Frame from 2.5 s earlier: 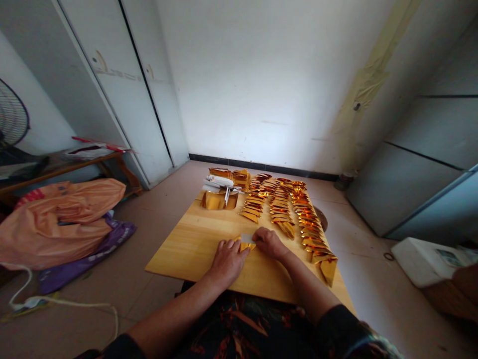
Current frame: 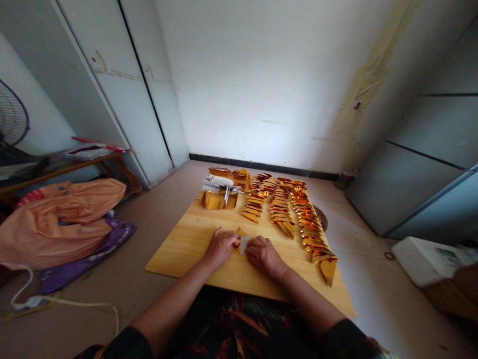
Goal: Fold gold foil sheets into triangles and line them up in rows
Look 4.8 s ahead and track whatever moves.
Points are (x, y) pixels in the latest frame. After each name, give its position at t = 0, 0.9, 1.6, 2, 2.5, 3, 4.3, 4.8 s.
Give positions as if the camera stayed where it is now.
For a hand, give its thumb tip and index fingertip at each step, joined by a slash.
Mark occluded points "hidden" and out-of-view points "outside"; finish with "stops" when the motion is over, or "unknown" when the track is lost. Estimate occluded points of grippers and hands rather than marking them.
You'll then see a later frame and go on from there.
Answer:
left hand: (229, 243)/(238, 248) (238, 248)/(238, 248) stops
right hand: (247, 255)/(245, 257) (247, 249)/(243, 253) (246, 244)/(244, 246) (244, 243)/(245, 245) (244, 245)/(245, 245) (252, 241)/(246, 241) (255, 239)/(249, 238) (250, 248)/(247, 249)

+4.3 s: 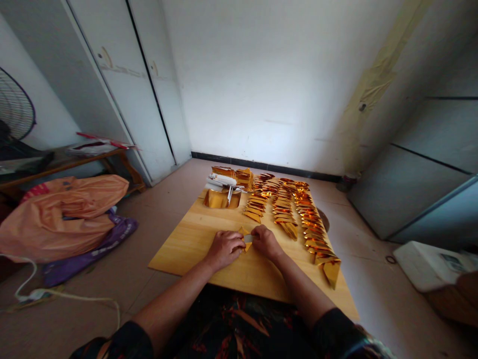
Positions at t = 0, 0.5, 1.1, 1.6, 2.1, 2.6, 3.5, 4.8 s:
gold foil sheet: (246, 239) (247, 238) (246, 240) (247, 237) (252, 238) (253, 234) stops
left hand: (241, 249)/(246, 249) (240, 249)/(249, 243) (239, 243)/(246, 235) (236, 244)/(247, 236) (244, 239)/(251, 238) (243, 233)/(251, 226) (247, 231)/(252, 223) (246, 232)/(250, 233)
right hand: (257, 239)/(252, 238) (252, 248)/(249, 249) (248, 247)/(248, 249) (247, 246)/(246, 245) (258, 243)/(257, 245) (263, 236)/(259, 237) stops

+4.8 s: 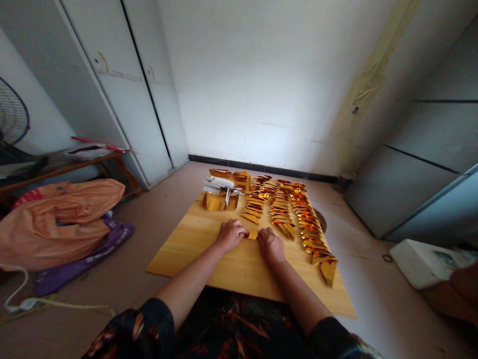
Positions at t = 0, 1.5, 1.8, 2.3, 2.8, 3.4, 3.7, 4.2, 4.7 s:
right hand: (260, 235)/(260, 237) (247, 236)/(258, 232) (253, 239)/(257, 235) (263, 238)/(259, 237) (250, 235)/(259, 234) (262, 237)/(260, 236) (258, 238)/(256, 235) stops

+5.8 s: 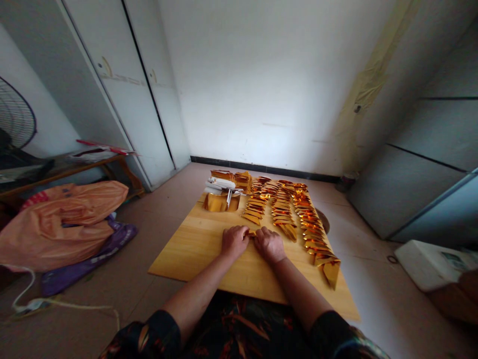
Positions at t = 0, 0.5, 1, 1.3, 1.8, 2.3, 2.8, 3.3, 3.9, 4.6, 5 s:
gold foil sheet: (252, 234) (252, 234) (252, 234) (252, 235) (251, 234) (250, 232) (248, 233) (246, 233) (245, 233) (295, 218) (305, 200)
left hand: (247, 236)/(249, 232) (245, 236)/(249, 231) (247, 236)/(251, 229) (248, 237)/(251, 230) (250, 238)/(250, 227) (247, 239)/(248, 224) (247, 240)/(245, 222) (240, 237)/(241, 227) (237, 238)/(241, 230) (230, 234)/(236, 222) (229, 236)/(237, 228)
right hand: (258, 235)/(259, 237) (259, 236)/(259, 238) (259, 234)/(259, 237) (260, 234)/(259, 237) (257, 237)/(257, 236) (258, 237)/(258, 236) (258, 238)/(258, 236) (256, 236)/(256, 238) (255, 234)/(256, 237) (294, 219)/(294, 224) (305, 203)/(305, 206)

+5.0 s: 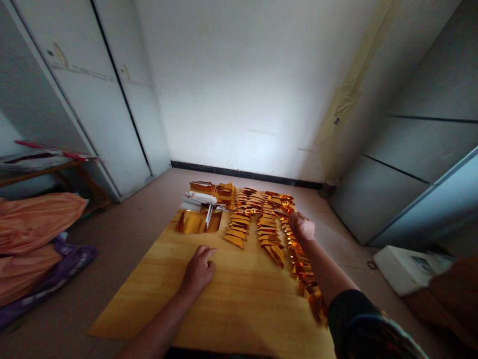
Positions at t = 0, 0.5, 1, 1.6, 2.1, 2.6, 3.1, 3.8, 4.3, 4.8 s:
gold foil sheet: (292, 214) (285, 208) (285, 206) (285, 205) (285, 205) hidden hidden hidden hidden hidden
left hand: (208, 262)/(218, 251) (207, 267)/(217, 256) (207, 268)/(217, 259) (207, 269)/(217, 262) (207, 269)/(217, 262) (209, 260)/(216, 255) (202, 238)/(204, 227) unknown
right hand: (292, 218)/(292, 220) (284, 211)/(284, 212) (284, 208)/(284, 210) (286, 206)/(285, 207) (285, 207)/(284, 208) (263, 215)/(263, 220) (226, 276)/(227, 282) (225, 277)/(227, 282) (224, 276)/(227, 281) (228, 269)/(226, 266)

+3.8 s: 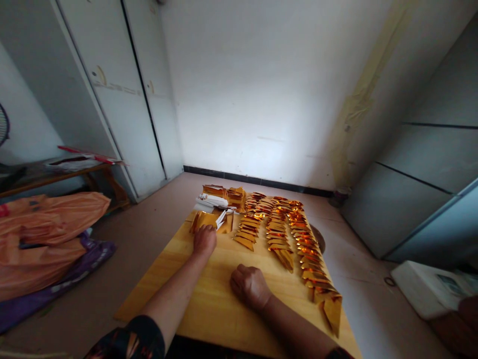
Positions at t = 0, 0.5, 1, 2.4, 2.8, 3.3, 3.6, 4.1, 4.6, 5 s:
gold foil sheet: (208, 221) (210, 221) (203, 222) (244, 279) (245, 268) (243, 270) (243, 270) (242, 268) (246, 263) (247, 264)
right hand: (235, 278)/(236, 283) (234, 277)/(237, 282) (238, 270)/(236, 266) (255, 313)/(249, 293) (256, 268)/(253, 269) (256, 259)/(254, 261) (255, 260)/(255, 262) (256, 260)/(256, 261) (260, 256)/(260, 258) (259, 255)/(260, 257)

